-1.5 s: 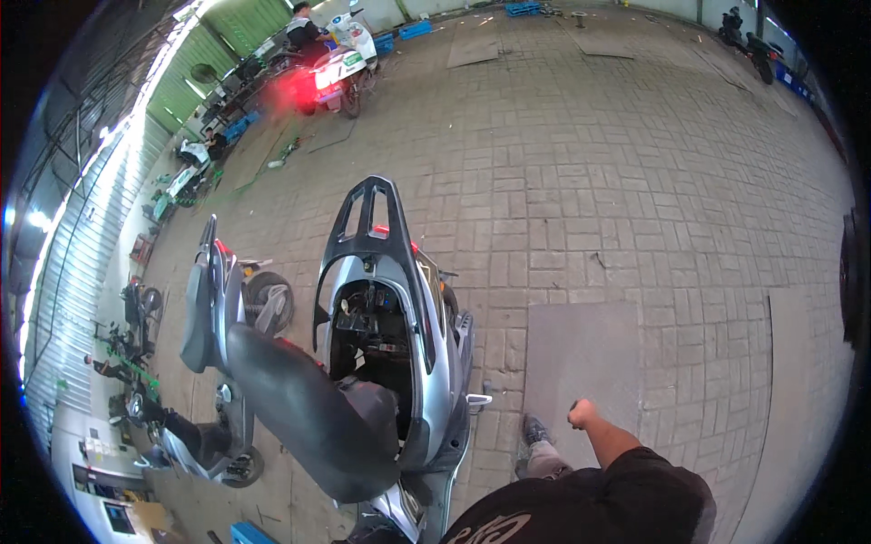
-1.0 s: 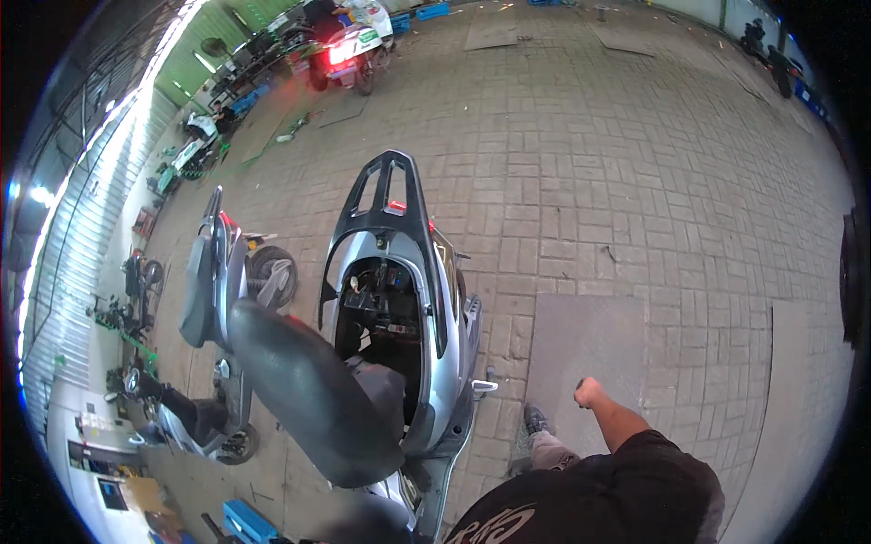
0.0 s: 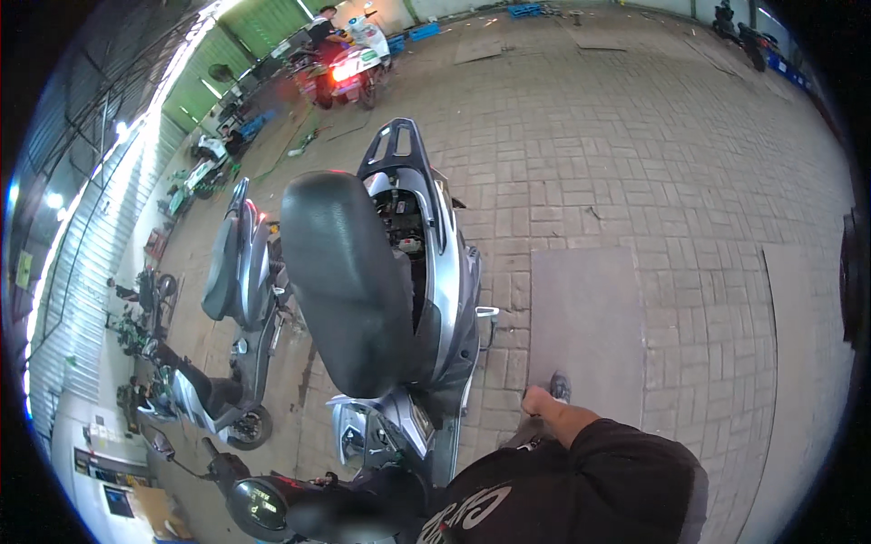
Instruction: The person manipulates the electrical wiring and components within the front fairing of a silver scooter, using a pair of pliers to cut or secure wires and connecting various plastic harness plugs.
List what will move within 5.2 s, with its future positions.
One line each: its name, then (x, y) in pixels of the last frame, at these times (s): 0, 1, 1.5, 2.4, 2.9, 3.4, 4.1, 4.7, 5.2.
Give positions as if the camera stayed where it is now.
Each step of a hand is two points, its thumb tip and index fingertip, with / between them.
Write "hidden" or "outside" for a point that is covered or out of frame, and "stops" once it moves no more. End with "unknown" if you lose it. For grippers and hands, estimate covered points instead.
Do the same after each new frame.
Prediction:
small black tool: (525, 394) (608, 368) (576, 375) (486, 387) hidden hidden hidden hidden hidden
left hand: (298, 493)/(304, 487) (296, 523)/(302, 517) (320, 522)/(323, 518) (331, 497)/(324, 498) (304, 510)/(287, 505) (305, 501)/(293, 500) (305, 502)/(292, 500) (310, 504)/(294, 503) (305, 498)/(293, 495)
right hand: (529, 406)/(531, 404) (607, 383)/(608, 383) (615, 366)/(617, 368) (481, 400)/(477, 393) (408, 446)/(407, 430) (420, 440)/(424, 426) (435, 437)/(437, 415) (425, 444)/(432, 425) (405, 454)/(410, 438)

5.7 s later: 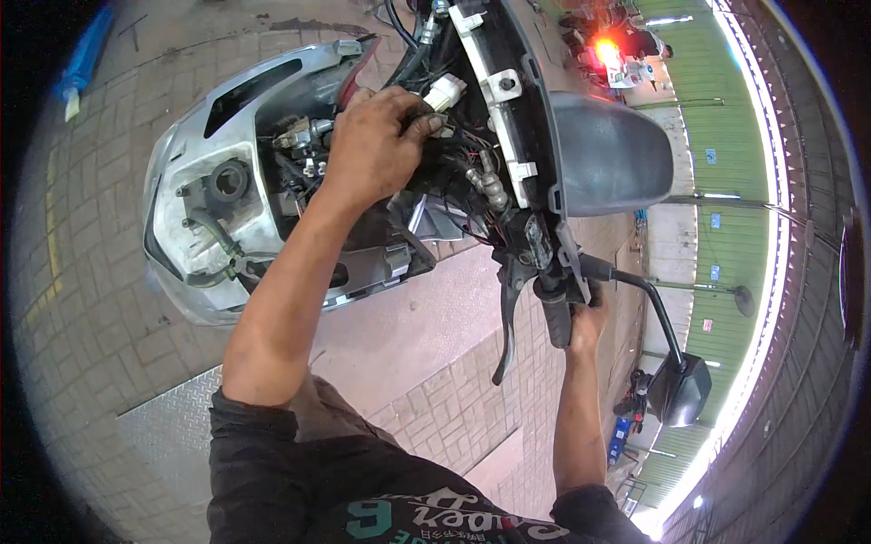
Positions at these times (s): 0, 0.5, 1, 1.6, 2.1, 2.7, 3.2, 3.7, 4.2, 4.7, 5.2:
wiring harness with white plugs: (430, 113) (440, 130) (451, 149) (416, 115) (417, 116) (400, 117) (381, 125) (371, 130) (397, 117) (424, 105) (451, 95)
left hand: (433, 122)/(423, 112) (444, 121)/(451, 102) (437, 143)/(457, 121) (462, 151)/(475, 146) (456, 172)/(467, 161) (483, 157)/(473, 131) (489, 146)/(470, 121) (457, 144)/(464, 119) (443, 155)/(486, 151) (459, 142)/(485, 143) (463, 146)/(482, 137)
right hand: (575, 288)/(581, 274) (578, 288)/(585, 276) (582, 302)/(585, 294) (585, 310)/(588, 304) (584, 304)/(585, 302) (578, 303)/(580, 296) (576, 293)/(578, 289) (576, 288)/(579, 283) stops

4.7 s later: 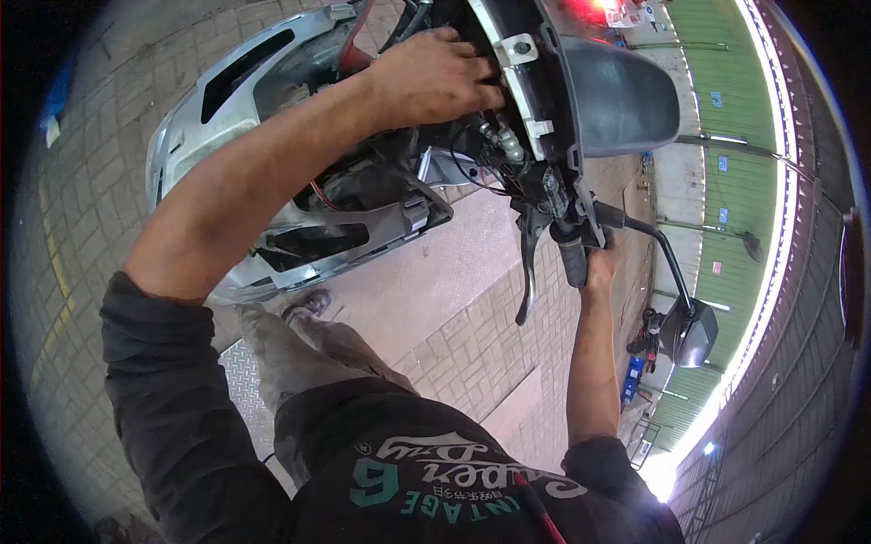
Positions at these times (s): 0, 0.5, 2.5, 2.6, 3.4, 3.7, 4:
wiring harness with white plugs: (430, 62) (457, 49) (414, 97) (416, 94) (411, 96) (416, 84) (443, 89)
small black tool: hidden hidden (451, 163) (449, 160) (438, 158) (438, 148) (436, 145)
left hand: (469, 94)/(495, 94) (473, 99)/(491, 89) (353, 129)/(357, 110) (353, 119)/(358, 105) (364, 113)/(371, 109) (373, 127)/(401, 111) (431, 92)/(439, 77)
right hand: (588, 233)/(591, 221) (587, 232)/(595, 221) (472, 122)/(466, 124) (471, 121)/(466, 123) (460, 123)/(456, 121) (463, 114)/(458, 113) (466, 107)/(459, 109)

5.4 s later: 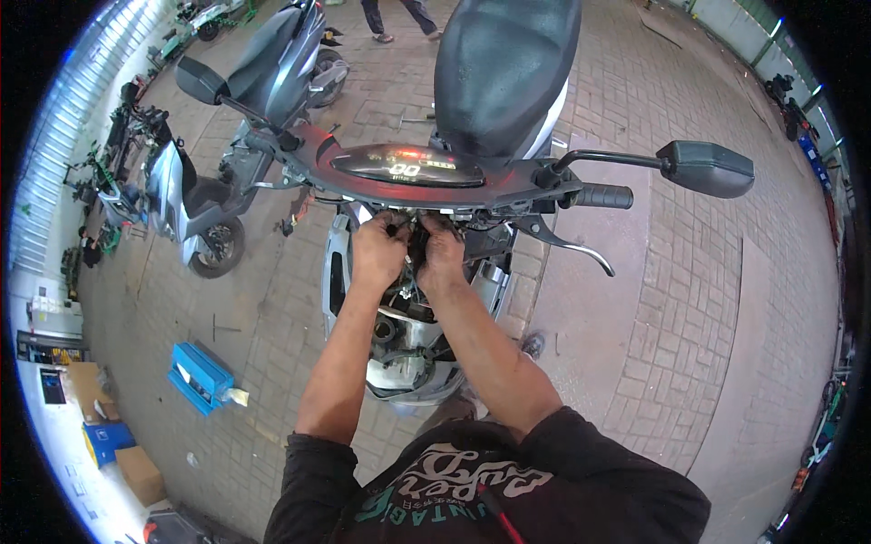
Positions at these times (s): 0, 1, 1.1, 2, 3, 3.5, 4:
wiring harness with white plugs: (406, 228) (400, 228) (400, 224) (444, 214) (402, 222) hidden hidden
small black tool: (419, 242) (409, 243) (406, 239) (470, 231) (524, 263) (629, 300) (669, 316)
left hand: (406, 226)/(401, 222) (398, 226)/(397, 219) (395, 224)/(393, 213) (416, 200)/(418, 189) (470, 237)/(461, 221) (453, 234)/(430, 232) (366, 261)/(359, 255)
right hand: (421, 211)/(426, 201) (417, 208)/(420, 202) (413, 206)/(418, 197) (460, 233)/(470, 215) (523, 251)/(520, 247) (644, 347)/(643, 348) (667, 314)/(666, 315)

